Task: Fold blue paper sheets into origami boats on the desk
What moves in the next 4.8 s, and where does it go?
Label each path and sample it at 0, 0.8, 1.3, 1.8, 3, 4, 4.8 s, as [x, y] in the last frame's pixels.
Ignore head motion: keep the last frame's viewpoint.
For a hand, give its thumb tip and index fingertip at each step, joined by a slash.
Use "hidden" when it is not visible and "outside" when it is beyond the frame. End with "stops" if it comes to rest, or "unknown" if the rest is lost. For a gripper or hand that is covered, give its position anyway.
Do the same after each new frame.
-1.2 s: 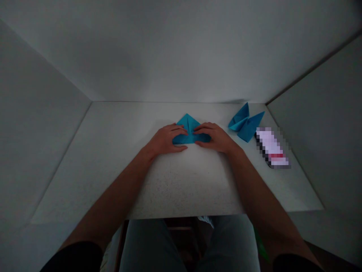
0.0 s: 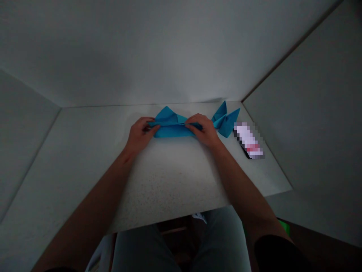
blue origami paper: [172, 125] [172, 120] [173, 119] [173, 123] [179, 119] [169, 126] [161, 131]
left hand: [159, 126]/[156, 124] [156, 122]/[151, 122] [157, 124]/[151, 123] [163, 129]/[160, 127] [153, 124]/[149, 110] [152, 120]/[141, 112] [142, 116]/[137, 112]
right hand: [185, 126]/[184, 125] [180, 132]/[187, 105] [187, 122]/[188, 124] [188, 122]/[189, 119] [191, 122]/[194, 121] [188, 125]/[186, 118] [182, 141]/[178, 137]

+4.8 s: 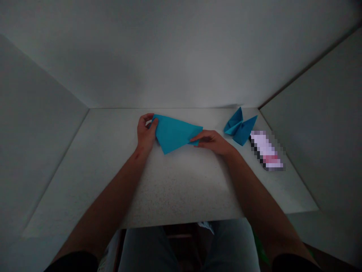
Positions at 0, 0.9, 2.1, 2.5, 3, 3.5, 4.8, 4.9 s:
blue origami paper: [174, 134] [184, 124] [186, 124] [186, 128] [184, 128] [183, 125] [189, 127] [190, 127]
left hand: [157, 119]/[153, 115] [161, 122]/[164, 118] [170, 125]/[164, 117] [170, 124]/[164, 113] [168, 121]/[161, 120] [166, 121]/[159, 118] [167, 128]/[168, 120] [170, 127]/[168, 122]
right hand: [195, 146]/[191, 141] [203, 124]/[207, 114] [205, 124]/[211, 109] [203, 124]/[205, 118] [202, 123]/[207, 122] [205, 121]/[206, 117] [203, 126]/[204, 119] [204, 123]/[206, 121]

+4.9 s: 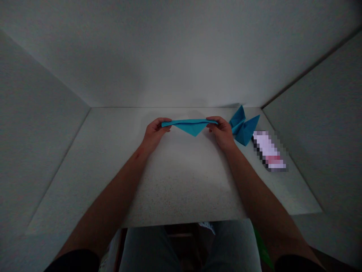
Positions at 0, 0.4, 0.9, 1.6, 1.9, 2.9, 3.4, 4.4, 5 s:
blue origami paper: [192, 126] [188, 116] [187, 117] [188, 123] [190, 127] [190, 138] [189, 137] [188, 131] [187, 128]
left hand: [171, 126]/[169, 121] [172, 123]/[166, 121] [175, 128]/[171, 121] [175, 126]/[177, 120] [181, 134]/[183, 130] [180, 135]/[181, 132] [180, 137]/[185, 131] [182, 136]/[182, 126] [181, 136]/[179, 134]
right hand: [206, 123]/[207, 120] [207, 122]/[209, 119] [203, 125]/[204, 117] [203, 125]/[204, 119] [200, 127]/[195, 121] [196, 133]/[194, 125] [196, 133]/[198, 131] [195, 136]/[194, 121] [195, 134]/[194, 122]

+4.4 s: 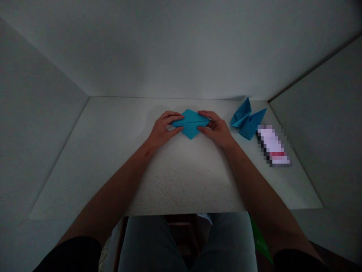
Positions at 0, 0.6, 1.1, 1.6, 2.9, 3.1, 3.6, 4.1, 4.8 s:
blue origami paper: [191, 123] [190, 120] [193, 128] [191, 126] [179, 128] [179, 126] [187, 124] [186, 125] [190, 114]
left hand: [184, 128]/[184, 118] [184, 129]/[181, 126] [194, 144]/[189, 133] [193, 140]/[186, 130] [182, 126]/[185, 119] [178, 123]/[184, 114] [191, 141]/[185, 108] [188, 126]/[183, 128] [169, 110]/[177, 110]
right hand: [198, 129]/[198, 114] [198, 126]/[198, 114] [189, 139]/[186, 118] [189, 134]/[187, 116] [188, 132]/[190, 119] [187, 137]/[189, 122] [199, 124]/[194, 124] [193, 128]/[194, 122] [207, 115]/[208, 118]

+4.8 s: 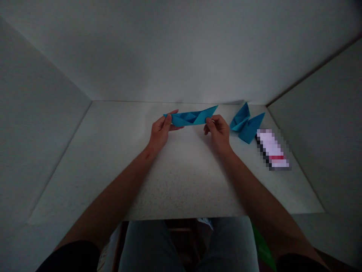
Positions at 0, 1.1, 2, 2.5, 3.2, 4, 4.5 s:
blue origami paper: [191, 119] [188, 124] [220, 136] [221, 133] [222, 132] [218, 129] [189, 183]
left hand: [170, 115]/[178, 114] [167, 113]/[170, 121] [182, 142]/[176, 126] [163, 169]/[158, 152] unknown
right hand: [207, 119]/[208, 122] [212, 118]/[201, 122] [239, 156]/[238, 145] [219, 159]/[220, 148] [221, 155]/[222, 147] [224, 154]/[227, 142] [202, 180]/[195, 172]

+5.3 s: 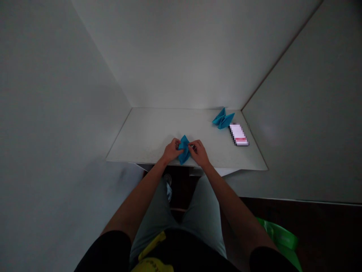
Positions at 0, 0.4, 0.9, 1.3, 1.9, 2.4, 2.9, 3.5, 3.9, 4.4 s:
blue origami paper: [184, 150] [185, 152] [187, 151] [188, 150] [187, 149] [191, 148] [187, 140] [190, 144] [191, 142] [190, 145]
right hand: [189, 146]/[187, 146] [184, 140]/[188, 146] [188, 138]/[188, 141] [188, 138]/[190, 141] [186, 138]/[189, 141] [199, 136]/[201, 141] [183, 140]/[191, 136] [193, 139]/[194, 140] [192, 141]/[195, 138] [191, 144]/[192, 145]

